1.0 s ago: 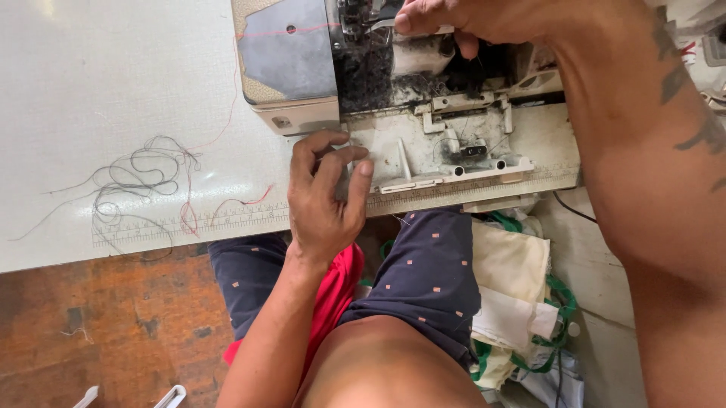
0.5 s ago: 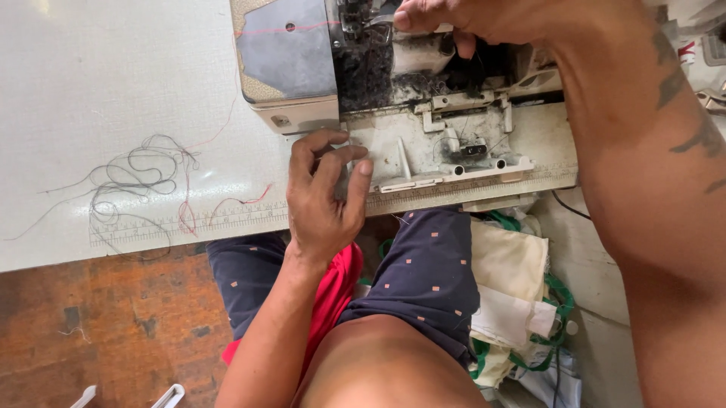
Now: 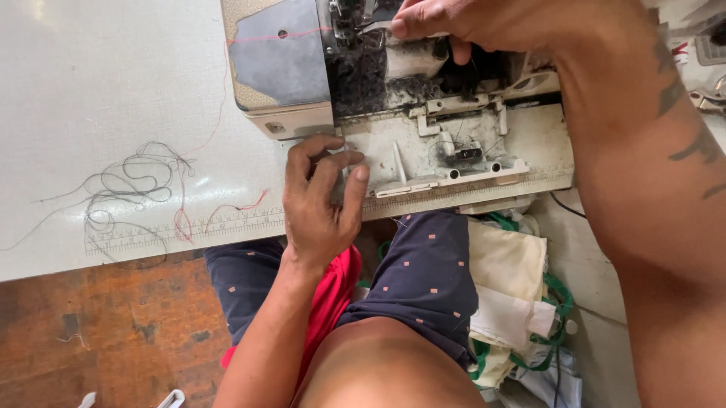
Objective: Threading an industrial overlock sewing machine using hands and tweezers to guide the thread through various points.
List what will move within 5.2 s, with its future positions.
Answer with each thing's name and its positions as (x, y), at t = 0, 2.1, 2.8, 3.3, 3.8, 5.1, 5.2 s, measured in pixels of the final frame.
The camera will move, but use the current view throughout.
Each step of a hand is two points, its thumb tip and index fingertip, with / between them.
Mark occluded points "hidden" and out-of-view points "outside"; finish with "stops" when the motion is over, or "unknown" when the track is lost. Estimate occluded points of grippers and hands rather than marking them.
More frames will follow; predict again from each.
curved metal tweezers: (383, 26) hidden hidden (387, 28) (382, 39) (504, 159) (488, 167)
left hand: (360, 167)/(357, 159) (361, 167)/(359, 159) (361, 165)/(359, 157) (362, 172)/(359, 162) (361, 174)/(359, 163) (429, 192)/(434, 197) (427, 195)/(428, 200)

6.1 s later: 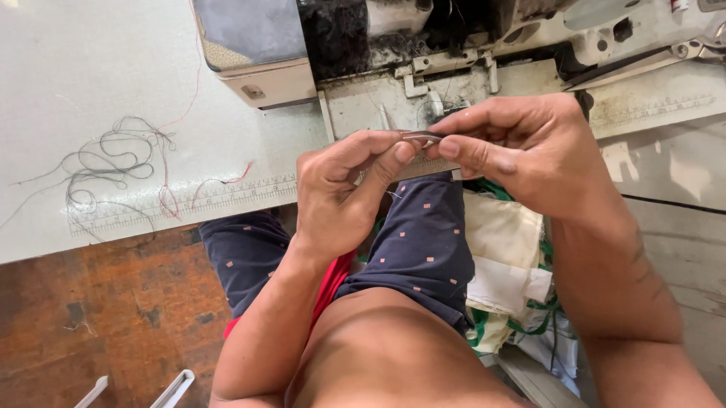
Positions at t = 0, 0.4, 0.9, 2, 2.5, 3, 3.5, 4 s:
curved metal tweezers: (437, 138) (432, 120) outside outside outside outside (508, 11) (611, 84)
left hand: (407, 149)/(418, 145) (404, 152)/(402, 117) (273, 125)/(279, 116) (279, 123)/(284, 116) (283, 123)/(289, 118) (283, 124)/(289, 119) (292, 131)/(279, 104) (485, 171)/(456, 172)
right hand: (442, 148)/(436, 126) (440, 125)/(439, 113) outside outside outside outside (510, 14)/(520, 24) (552, 93)/(567, 76)

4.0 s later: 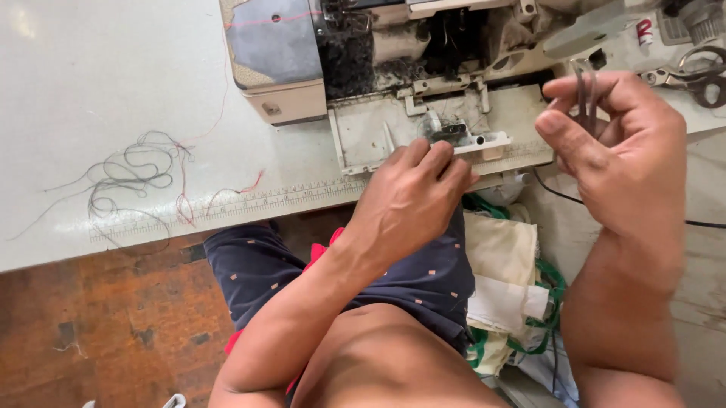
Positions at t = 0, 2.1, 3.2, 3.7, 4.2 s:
curved metal tweezers: (586, 102) hidden (445, 37) (421, 91) hidden
cream hinged machine cover: (417, 126) (417, 126) (417, 61) (431, 49) (431, 49)
black sewing thread: hidden hidden (349, 233) (318, 115) (340, 135)
left hand: (480, 177)/(455, 180) (349, 297)/(369, 303) (361, 400)/outside (375, 347)/(398, 354) (336, 142)/(330, 118)
right hand: (536, 110)/(549, 96) (679, 127)/(701, 108) (407, 44)/outside (394, 77)/(403, 11) outside

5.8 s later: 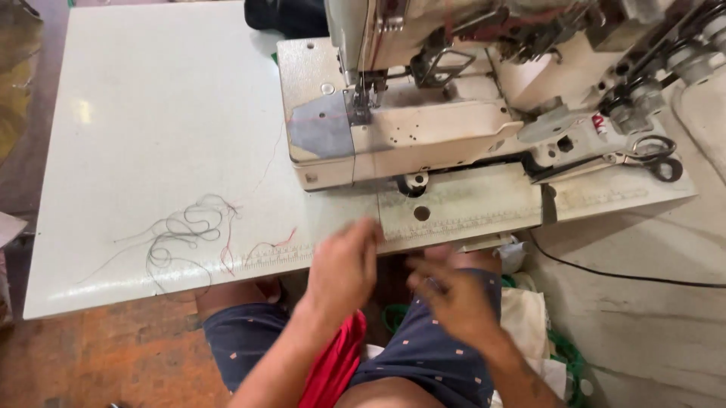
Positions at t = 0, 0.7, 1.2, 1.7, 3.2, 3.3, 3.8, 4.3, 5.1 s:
curved metal tweezers: (410, 317) (461, 345) (469, 191) (481, 185) (481, 185) (481, 185) (481, 185) (481, 185) (432, 197)
black-handled scissors: (617, 159) (617, 159) (617, 159) (643, 153) (619, 173) (611, 174) (590, 169) stops
red sewing thread: hidden (409, 285) hidden hidden hidden hidden hidden (384, 133) (403, 139)
left hand: (371, 246)/(382, 249) (378, 158)/(386, 156) (374, 160)/(387, 154) (381, 160)/(388, 156) (382, 181)/(387, 180) (382, 181)/(387, 179) (385, 183)/(391, 175) (368, 189)/(375, 179) (392, 218)/(367, 157)
right hand: (414, 279)/(408, 266) (423, 353)/(404, 353) (457, 212)/(447, 187) (565, 183)/(574, 165) (549, 178)/(541, 169) (544, 182)/(539, 171) (392, 151)/(388, 162) (427, 174)/(434, 183) (442, 211)/(429, 186)

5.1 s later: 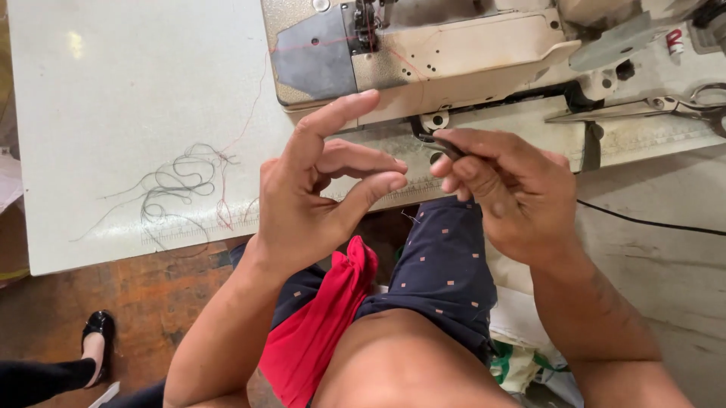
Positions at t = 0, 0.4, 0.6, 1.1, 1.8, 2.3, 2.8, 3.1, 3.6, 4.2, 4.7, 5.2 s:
curved metal tweezers: (450, 150) (446, 170) (446, 163) (432, 157) (383, 38) (389, 30) (417, 42) (418, 42) (413, 41) (411, 41) (423, 49) (424, 50)
red sewing thread: (414, 70) (419, 82) (422, 80) (416, 82) (420, 76) (418, 84) stops
left hand: (399, 177)/(366, 98) (401, 170)/(363, 87) (400, 158)/(365, 83) (394, 154)/(358, 89) (373, 109)/(340, 66) stops
right hand: (462, 165)/(447, 133) (438, 176)/(428, 153) (434, 169)/(424, 148) (421, 158)/(413, 144) (391, 40)/(405, 57) (393, 33)/(407, 55) (392, 34)/(405, 56) (392, 32)/(405, 57) (391, 28)/(399, 54) (387, 31)/(400, 52) (386, 35)/(400, 53) (386, 36)/(404, 58)

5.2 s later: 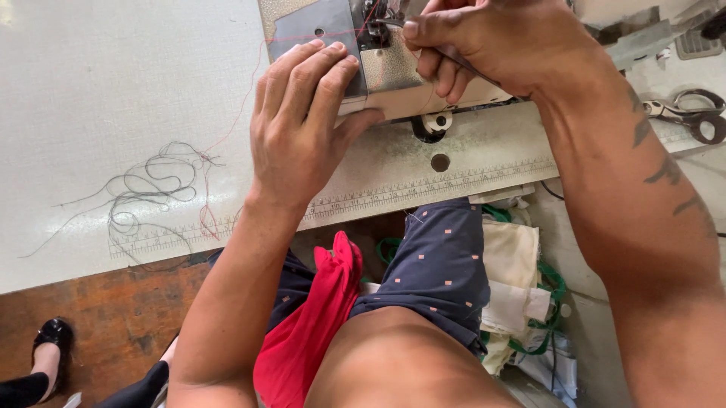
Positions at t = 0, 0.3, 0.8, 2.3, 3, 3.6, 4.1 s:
curved metal tweezers: (442, 49) (442, 48) (443, 49) (462, 30) (248, 50) (280, 31) (283, 32)
red sewing thread: (432, 90) (431, 89) (432, 89) hidden (432, 57) stops
left hand: (387, 109)/(351, 64) (387, 108)/(351, 64) (387, 108)/(350, 64) (394, 153)/(327, 61) (281, 8)/(293, 43) (329, 13)/(326, 35) (331, 13)/(329, 32)
right hand: (398, 30)/(416, 54) (397, 28)/(414, 52) (397, 30)/(413, 48) (453, 44)/(462, 46) (413, 168)/(408, 155) (418, 169)/(411, 161) (417, 169)/(412, 161)

